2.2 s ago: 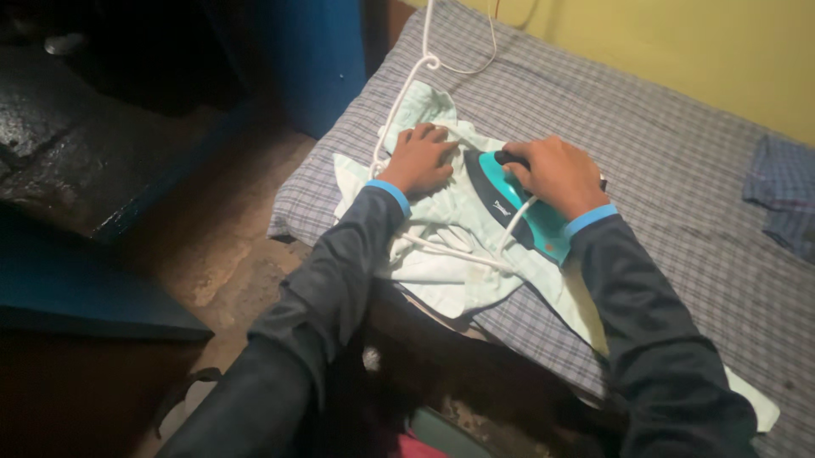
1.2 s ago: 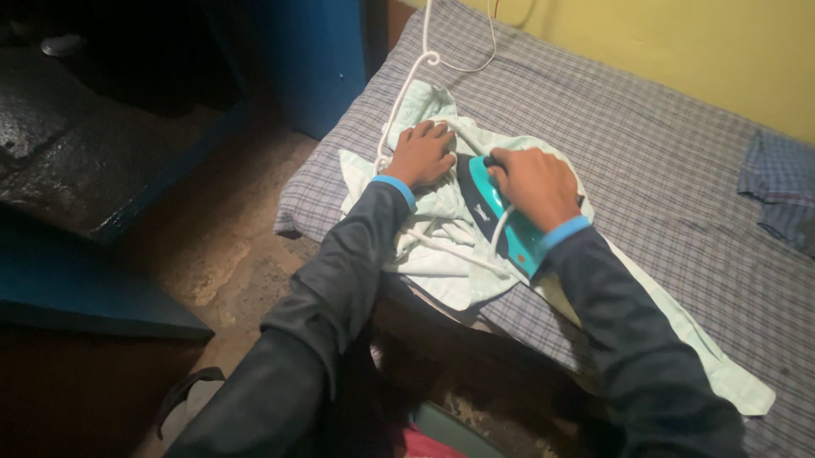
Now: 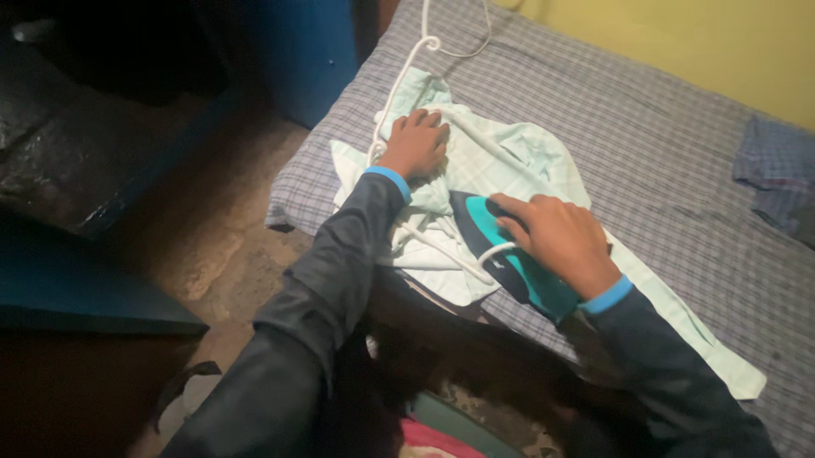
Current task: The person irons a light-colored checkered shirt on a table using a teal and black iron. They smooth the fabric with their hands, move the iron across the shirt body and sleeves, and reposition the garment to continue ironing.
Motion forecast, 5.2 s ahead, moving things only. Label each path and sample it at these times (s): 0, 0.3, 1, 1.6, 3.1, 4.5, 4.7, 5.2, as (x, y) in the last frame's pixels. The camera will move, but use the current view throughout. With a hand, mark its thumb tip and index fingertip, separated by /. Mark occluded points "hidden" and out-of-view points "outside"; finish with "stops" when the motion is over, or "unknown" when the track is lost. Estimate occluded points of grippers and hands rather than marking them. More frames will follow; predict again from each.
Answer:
teal and black iron: (516, 254) (554, 275) (525, 222) (532, 248) (503, 205) (515, 238) (565, 295) (547, 248)
left hand: (442, 149)/(446, 129) (454, 152)/(453, 133) (452, 158)/(453, 131) (451, 154)/(453, 131) (448, 153)/(451, 127) (448, 153)/(448, 120) (448, 156)/(451, 121) (478, 203)/(494, 161)
right hand: (502, 226)/(493, 199) (542, 244)/(538, 218) (513, 185)/(513, 165) (519, 215)/(514, 193) (493, 164)/(499, 155) (502, 195)/(497, 180) (554, 260)/(551, 232) (540, 214)/(540, 192)

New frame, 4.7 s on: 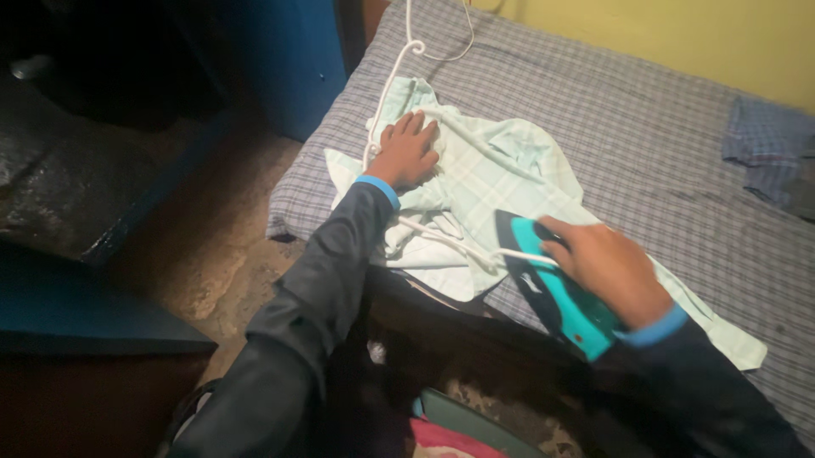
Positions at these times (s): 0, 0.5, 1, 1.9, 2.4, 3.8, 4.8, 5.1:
teal and black iron: (560, 282) (539, 238) (615, 278) (538, 195) (560, 215) (516, 229) (590, 309) (559, 266)
left hand: (435, 157)/(434, 123) (468, 201)/(479, 158) (467, 204)/(472, 155) (443, 173)/(436, 136) (438, 172)/(434, 136) (425, 172)/(426, 128) (436, 180)/(436, 132) (451, 218)/(451, 166)
right hand: (546, 248)/(541, 221) (528, 205)/(526, 183) (601, 239)/(597, 212) (523, 165)/(518, 144) (547, 188)/(542, 163) (499, 200)/(491, 174) (576, 282)/(571, 252) (544, 236)/(552, 206)

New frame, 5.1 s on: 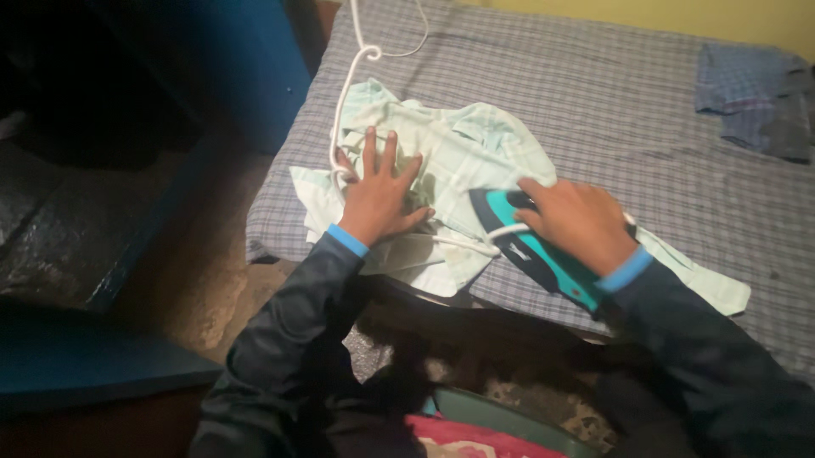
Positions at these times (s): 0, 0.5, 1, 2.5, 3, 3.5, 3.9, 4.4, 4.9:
teal and black iron: (537, 247) (573, 252) (550, 235) (556, 239) (710, 329) (696, 319) (661, 297) (569, 224) (618, 257)
left hand: (426, 213)/(419, 160) (431, 192)/(420, 144) (430, 198)/(417, 148) (452, 183)/(446, 146) (461, 188)/(445, 147) (461, 220)/(451, 175) (442, 209)/(430, 166) (429, 211)/(416, 164) (417, 205)/(405, 153)
right hand: (518, 219)/(522, 187) (552, 220)/(558, 193) (530, 210)/(536, 183) (542, 219)/(553, 200) (698, 293)/(724, 279) (697, 282)/(725, 273) (652, 263)/(670, 244) (551, 194)/(558, 166) (607, 242)/(605, 198)

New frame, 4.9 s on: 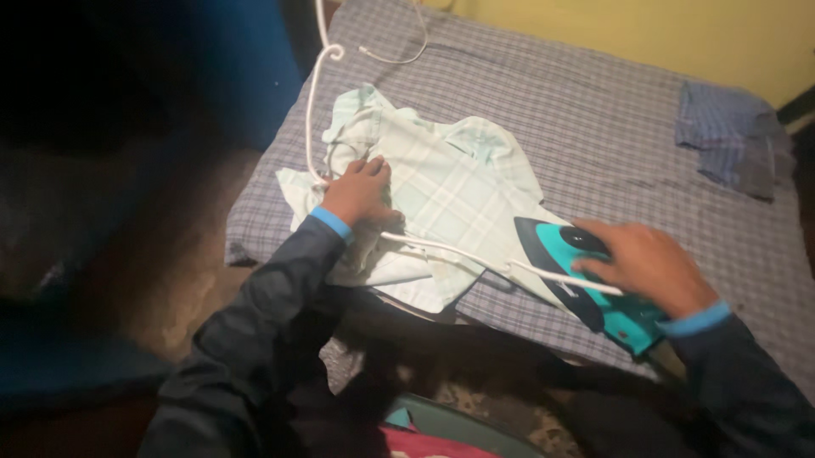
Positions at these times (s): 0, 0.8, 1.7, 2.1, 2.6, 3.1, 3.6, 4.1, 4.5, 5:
teal and black iron: (588, 282) (512, 237) (525, 265) (457, 221) (440, 214) (419, 196) (439, 210) (415, 181) (451, 217) (447, 208)
left hand: (396, 219)/(387, 167) (397, 220)/(375, 161) (388, 221)/(356, 153) (385, 225)/(350, 155) (385, 225)/(349, 155) (382, 225)/(346, 156) (378, 208)/(353, 155) (368, 185)/(354, 162) (369, 182)/(354, 157) (395, 206)/(370, 164)
right hand: (578, 267)/(578, 224) (527, 211)/(532, 188) (533, 244)/(538, 217) (459, 192)/(461, 170) (437, 184)/(449, 170) (414, 156)/(430, 147) (432, 175)/(437, 156) (411, 142)/(420, 129) (448, 177)/(460, 165) (442, 167)/(454, 152)

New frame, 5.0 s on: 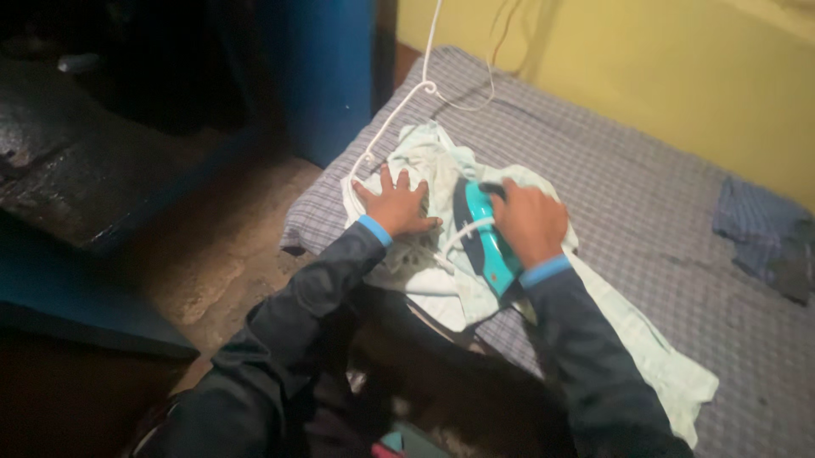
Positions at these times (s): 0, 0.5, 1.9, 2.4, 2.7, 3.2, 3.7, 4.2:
teal and black iron: (488, 237) (550, 297) outside outside outside outside stops
pale green checkered shirt: (461, 232) (459, 223) (474, 225) (488, 233) (473, 235) (473, 228) stops
left hand: (437, 227)/(422, 184) (433, 223)/(426, 184) (624, 204)/(647, 173) (486, 224)/(492, 200) (444, 246)/(466, 210) (413, 227)/(439, 207) (416, 231)/(441, 212) (412, 172)/(415, 164)
right hand: (492, 198)/(505, 187) (542, 259)/(557, 249) outside outside/(814, 380) unknown

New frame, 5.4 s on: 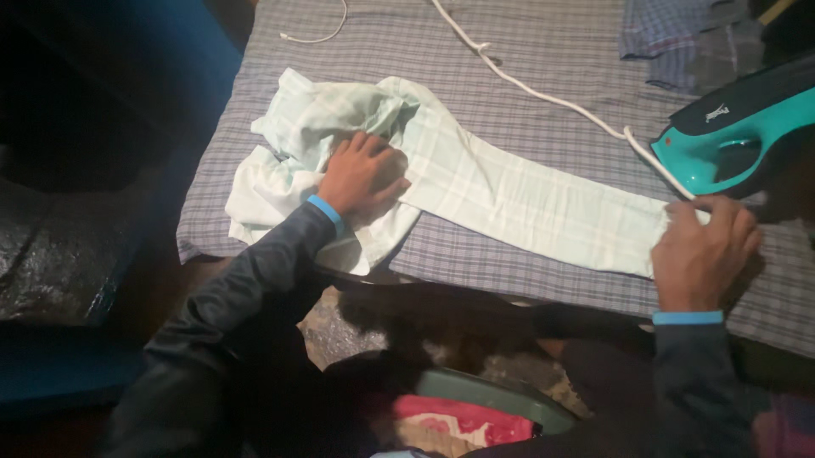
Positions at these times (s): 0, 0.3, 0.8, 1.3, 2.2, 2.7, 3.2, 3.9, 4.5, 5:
teal and black iron: (739, 137) (739, 137) (739, 137) (739, 137) outside (707, 245) (717, 229) (702, 234) (683, 280) (623, 230)
pale green checkered shirt: (388, 172) (380, 165) (378, 164) (376, 168) (356, 158) stops
left hand: (404, 189)/(400, 163) (388, 175)/(392, 132) (404, 137)/(391, 112) (420, 168)/(429, 140) (499, 229)/(544, 171) (464, 302)/(483, 269) (450, 308)/(485, 254) (441, 309)/(475, 255) (441, 311)/(480, 265) (443, 326)/(480, 273)
right hand: (663, 226)/(664, 216) (555, 241)/(569, 204) (589, 232)/(614, 198) (748, 177)/outside outside (746, 229)/(782, 192) (755, 195)/(783, 164) (743, 202)/(772, 173) (739, 261)/(776, 224) (692, 229)/(694, 186)

